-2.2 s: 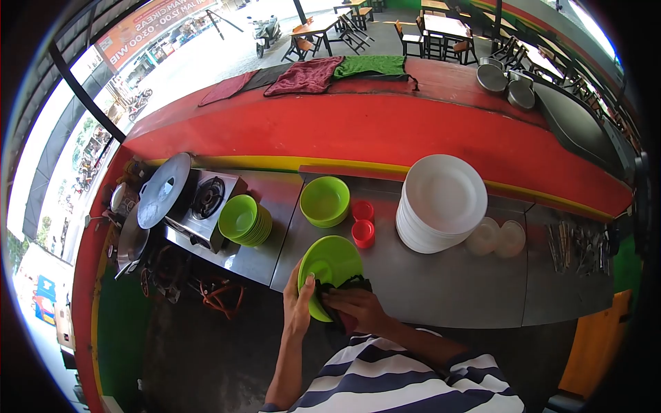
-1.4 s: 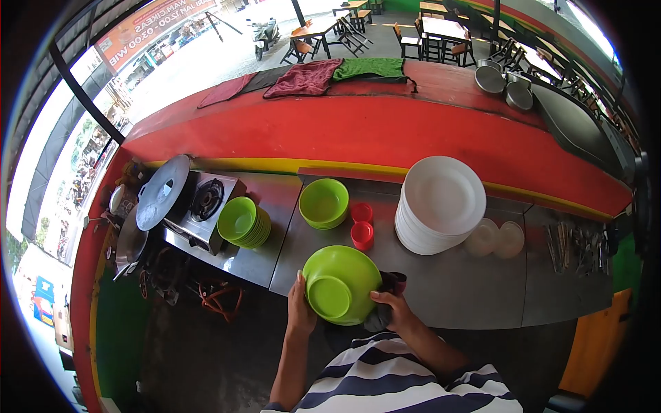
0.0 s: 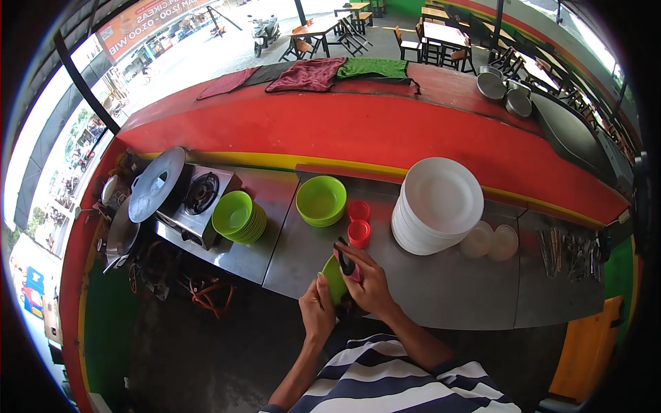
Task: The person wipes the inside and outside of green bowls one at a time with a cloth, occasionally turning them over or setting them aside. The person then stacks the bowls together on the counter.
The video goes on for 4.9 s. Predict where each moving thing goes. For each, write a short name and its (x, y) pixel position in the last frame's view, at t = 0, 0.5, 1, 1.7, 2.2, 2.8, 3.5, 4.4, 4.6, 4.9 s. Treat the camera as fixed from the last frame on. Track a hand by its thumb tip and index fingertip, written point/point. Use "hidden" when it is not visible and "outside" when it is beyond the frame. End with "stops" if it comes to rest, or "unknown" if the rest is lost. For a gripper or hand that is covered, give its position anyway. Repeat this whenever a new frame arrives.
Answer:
green plastic bowl: (334, 279) (339, 287) (310, 286) (233, 231) (235, 217) (231, 212) stops
green plastic bowl: (320, 197) (320, 197) (320, 197) (320, 197) (320, 197) (320, 197) (307, 194) (238, 211) (231, 226) (223, 222)
dark gray and pink cloth: (349, 266) (357, 279) (320, 268) (251, 233) (250, 226) (319, 232) (320, 238) (240, 238) (248, 209) (240, 215)
left hand: (322, 276)/(332, 284) (316, 280)/(319, 298) (270, 282)/(276, 291) (209, 236)/(206, 227) (215, 224)/(210, 218) (266, 208)/(259, 198) (294, 197)/(288, 186) (223, 206)/(234, 205) (221, 213)/(233, 212) (213, 214)/(224, 210)
right hand: (342, 279)/(339, 249) (351, 259)/(345, 255) (324, 251)/(307, 263) (240, 227)/(244, 217) (241, 218)/(247, 217) (330, 217)/(331, 217) (345, 228)/(328, 221) (236, 238)/(240, 227) (254, 199)/(257, 196) (241, 223)/(237, 201)

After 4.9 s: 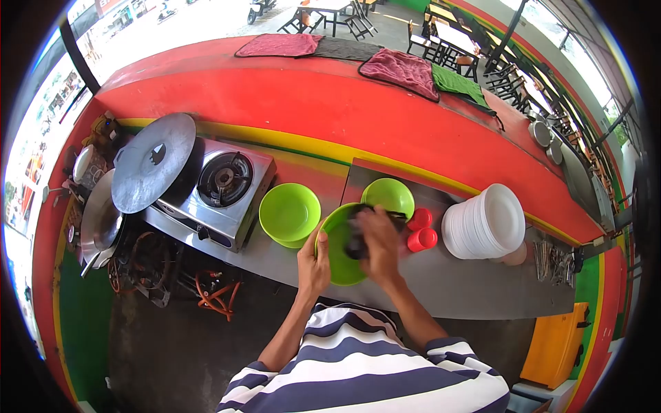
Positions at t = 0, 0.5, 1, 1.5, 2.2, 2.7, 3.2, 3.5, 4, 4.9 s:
green plastic bowl: (346, 245) (338, 236) (324, 231) (309, 241) (321, 234) (320, 232) (325, 234) (331, 232) (329, 229) (334, 234)
dark gray and pink cloth: (360, 233) (336, 265) (325, 270) (322, 271) (323, 267) (335, 262) (331, 268) (329, 270) (324, 267) (338, 272)
left hand: (325, 232)/(325, 222) (311, 229)/(313, 220) (311, 238)/(304, 218) (287, 240)/(298, 227) (301, 233)/(303, 217) (303, 224)/(302, 206) (310, 234)/(304, 211) (320, 243)/(308, 215) (314, 240)/(306, 214) (331, 246)/(318, 214)
right hand: (357, 241)/(360, 217) (327, 297)/(314, 263) (322, 289)/(311, 261) (333, 294)/(324, 275) (325, 293)/(333, 274) (336, 275)/(334, 248) (332, 283)/(329, 260) (321, 283)/(322, 257) (317, 283)/(319, 256) (321, 286)/(326, 263)

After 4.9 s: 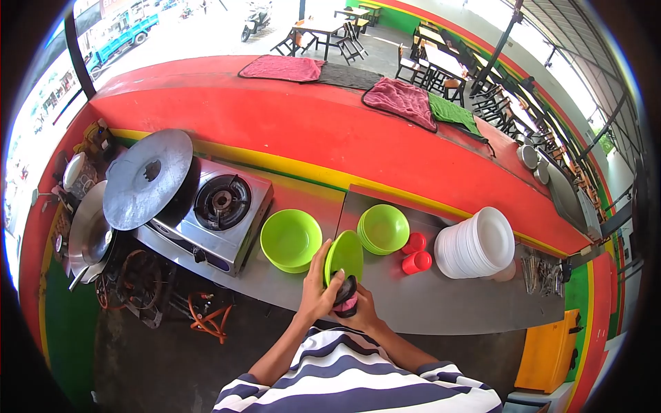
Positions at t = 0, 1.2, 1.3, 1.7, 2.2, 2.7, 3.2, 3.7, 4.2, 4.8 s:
green plastic bowl: (344, 261) (339, 269) (342, 268) (347, 265) (342, 264) (345, 264) (360, 280) (364, 309) (362, 275) (372, 293)
dark gray and pink cloth: (346, 296) (341, 296) (340, 297) (342, 298) (348, 292) (348, 299) (403, 291) (394, 285) (400, 293) (392, 269)
left hand: (342, 273)/(328, 243) (327, 271)/(325, 243) (330, 269)/(324, 241) (336, 272)/(330, 244) (327, 260)/(323, 243) (324, 269)/(323, 246) (317, 261)/(328, 257) (360, 277)/(354, 291) (327, 247)/(345, 257) (371, 272)/(360, 284)
right hand: (330, 311)/(334, 289) (340, 311)/(338, 289) (339, 311)/(338, 289) (330, 313)/(336, 292) (347, 307)/(347, 282) (347, 313)/(346, 292) (389, 301)/(387, 277) (381, 298)/(387, 280) (383, 300)/(406, 279) (380, 272)/(389, 253)

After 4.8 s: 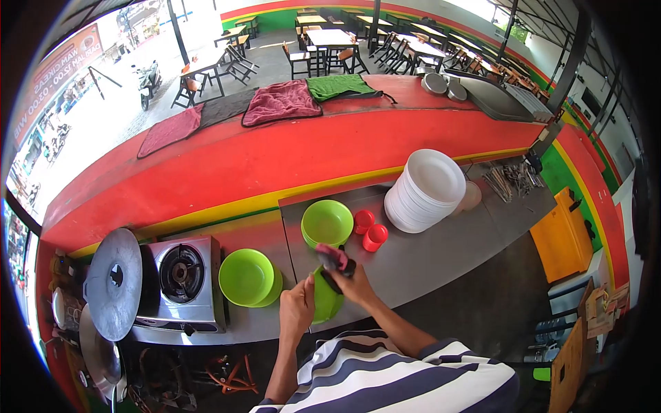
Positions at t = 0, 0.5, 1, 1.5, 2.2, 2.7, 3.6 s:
green plastic bowl: (324, 295) (324, 295) (324, 269) (325, 314) (282, 276) (276, 301) (244, 280)
dark gray and pink cloth: (335, 263) (341, 260) (369, 255) (308, 286) (299, 275) (299, 278) (276, 274)
left hand: (310, 278)/(311, 291) (308, 278)/(301, 300) (276, 274)/(296, 270) (307, 286)/(316, 283) (262, 272)/(277, 282) (242, 300)/(250, 308) (240, 301)/(221, 286)
right hand: (324, 272)/(324, 250) (336, 262)/(329, 248) (364, 255)/(360, 253) (314, 291)/(301, 268) (289, 283)/(283, 262) (290, 269)/(286, 268) (268, 275)/(268, 260)

